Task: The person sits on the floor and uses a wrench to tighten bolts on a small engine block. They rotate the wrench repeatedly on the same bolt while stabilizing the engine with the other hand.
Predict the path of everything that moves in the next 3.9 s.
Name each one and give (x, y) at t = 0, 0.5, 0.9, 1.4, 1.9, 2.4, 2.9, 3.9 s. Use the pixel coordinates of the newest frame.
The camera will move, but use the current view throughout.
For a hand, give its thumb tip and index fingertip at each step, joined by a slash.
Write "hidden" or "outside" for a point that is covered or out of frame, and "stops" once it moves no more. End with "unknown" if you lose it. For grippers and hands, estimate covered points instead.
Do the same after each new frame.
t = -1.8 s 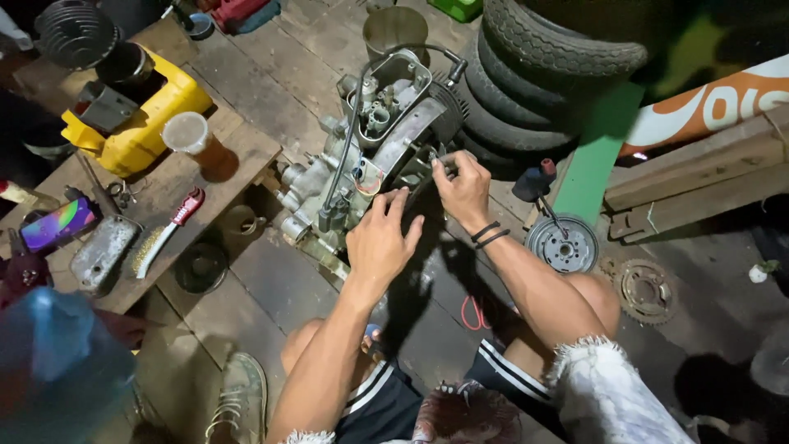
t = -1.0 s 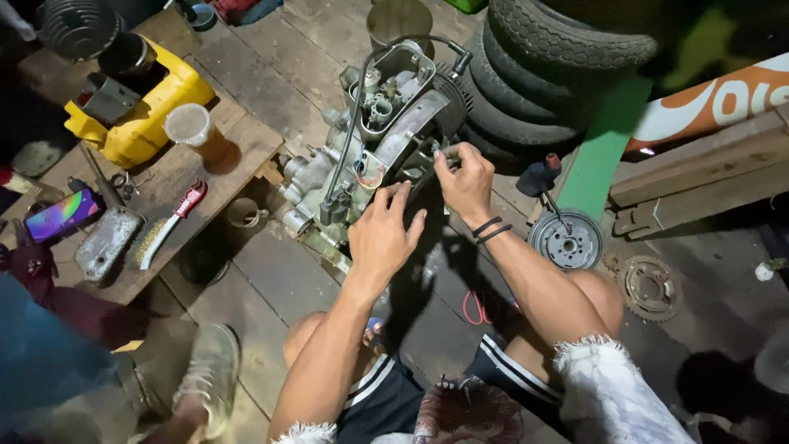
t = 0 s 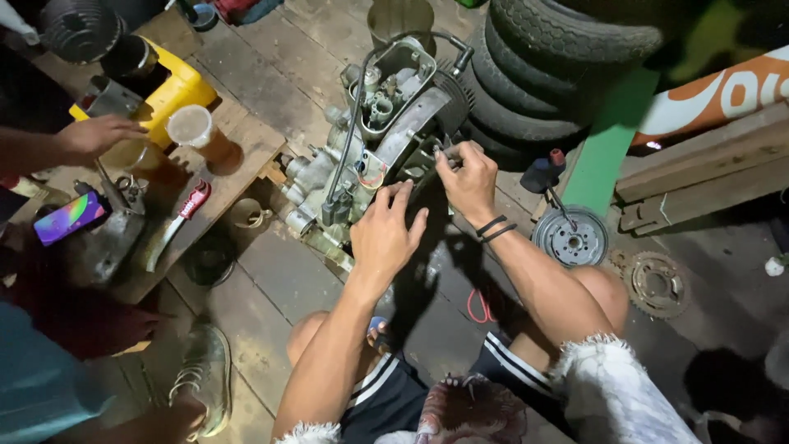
small metal wrench: (445, 157) (446, 153) (447, 154) (456, 153) (445, 159) (458, 171) (458, 164) (485, 155)
right hand: (439, 152)/(449, 156) (441, 148)/(451, 152) (439, 150)/(450, 154) (455, 157)/(458, 153) (444, 160)/(446, 157) (459, 172)/(462, 171) (460, 170)/(468, 171) (489, 153)/(488, 152)

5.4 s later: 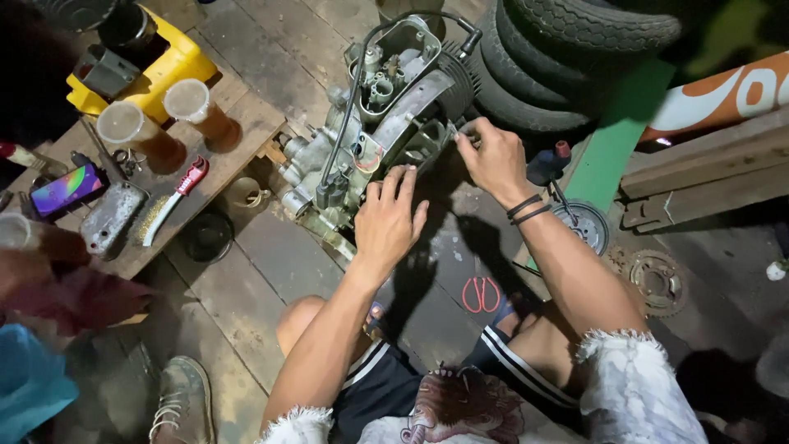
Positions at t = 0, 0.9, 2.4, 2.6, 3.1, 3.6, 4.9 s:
small metal wrench: (459, 138) (457, 143) (457, 148) (463, 143) (468, 144) (552, 82) (415, 101)
left hand: (425, 205)/(412, 168) (429, 204)/(416, 169) (430, 205)/(419, 172) (430, 205)/(419, 171) (425, 207)/(413, 175) (323, 197)/(303, 181) (205, 276)/(181, 268)
right hand: (458, 135)/(467, 133) (451, 150)/(463, 148) (448, 158)/(458, 154) (459, 146)/(469, 146) (468, 149)/(478, 141) (536, 79)/(543, 77) (406, 105)/(411, 100)

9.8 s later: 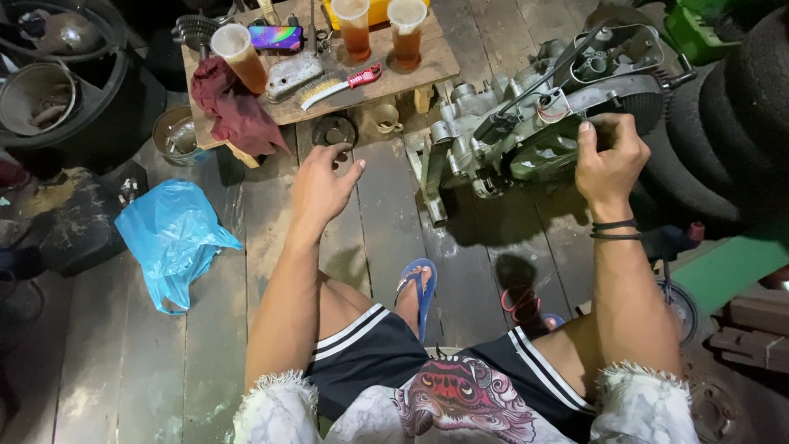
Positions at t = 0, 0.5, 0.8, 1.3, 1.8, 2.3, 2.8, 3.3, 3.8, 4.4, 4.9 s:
small metal wrench: (597, 128) (596, 129) (598, 128) (641, 133) (616, 178) (603, 183) (592, 193) stops
left hand: (362, 164)/(348, 146) (363, 164)/(349, 148) (377, 161)/(362, 144) (469, 153)/(466, 140) (546, 200)/(553, 184) (521, 184)/(542, 164) (525, 187)/(542, 172) (530, 182)/(544, 171) (539, 182)/(547, 171) (549, 184)/(549, 170) (551, 185)/(550, 171)
right hand: (587, 125)/(594, 124) (586, 123)/(595, 123) (589, 124)/(598, 123) (643, 124)/(646, 129) (620, 158)/(625, 157) (608, 176)/(616, 177) (589, 182)/(598, 184) stops

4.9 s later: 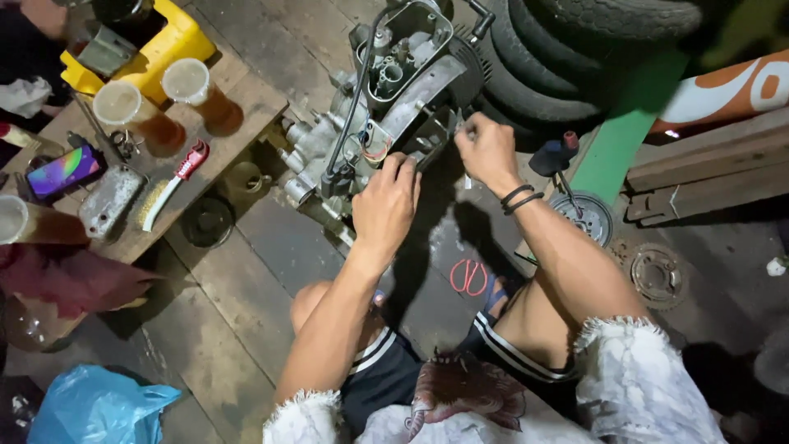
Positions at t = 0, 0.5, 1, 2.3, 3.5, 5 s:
small metal wrench: (464, 141) (461, 142) (461, 140) (464, 138) (465, 137) (485, 123)
right hand: (456, 135)/(462, 135) (456, 135)/(464, 135) (455, 133)/(465, 136) (459, 129)/(467, 128) (459, 131)/(468, 130) (489, 121)/(490, 119)

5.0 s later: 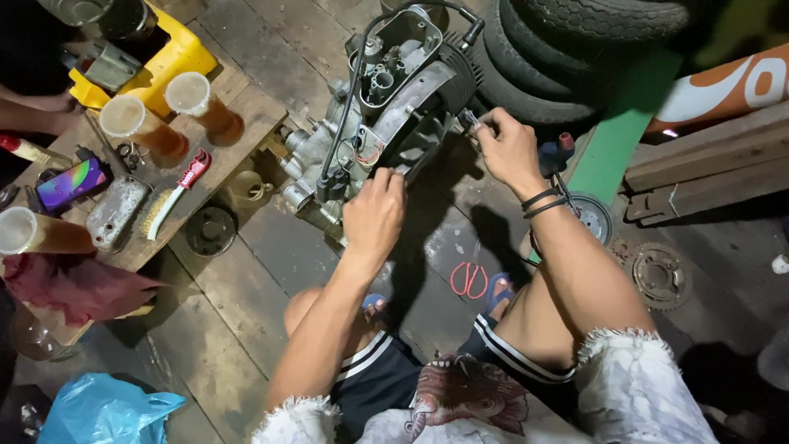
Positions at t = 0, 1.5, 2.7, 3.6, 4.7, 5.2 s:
small metal wrench: (476, 127) (454, 130) (453, 129) (453, 128) (457, 129) (470, 116)
right hand: (479, 125)/(481, 123) (457, 145)/(467, 141) (460, 141)/(469, 139) (457, 144)/(463, 143) (467, 135)/(474, 134) (467, 125)/(480, 115)

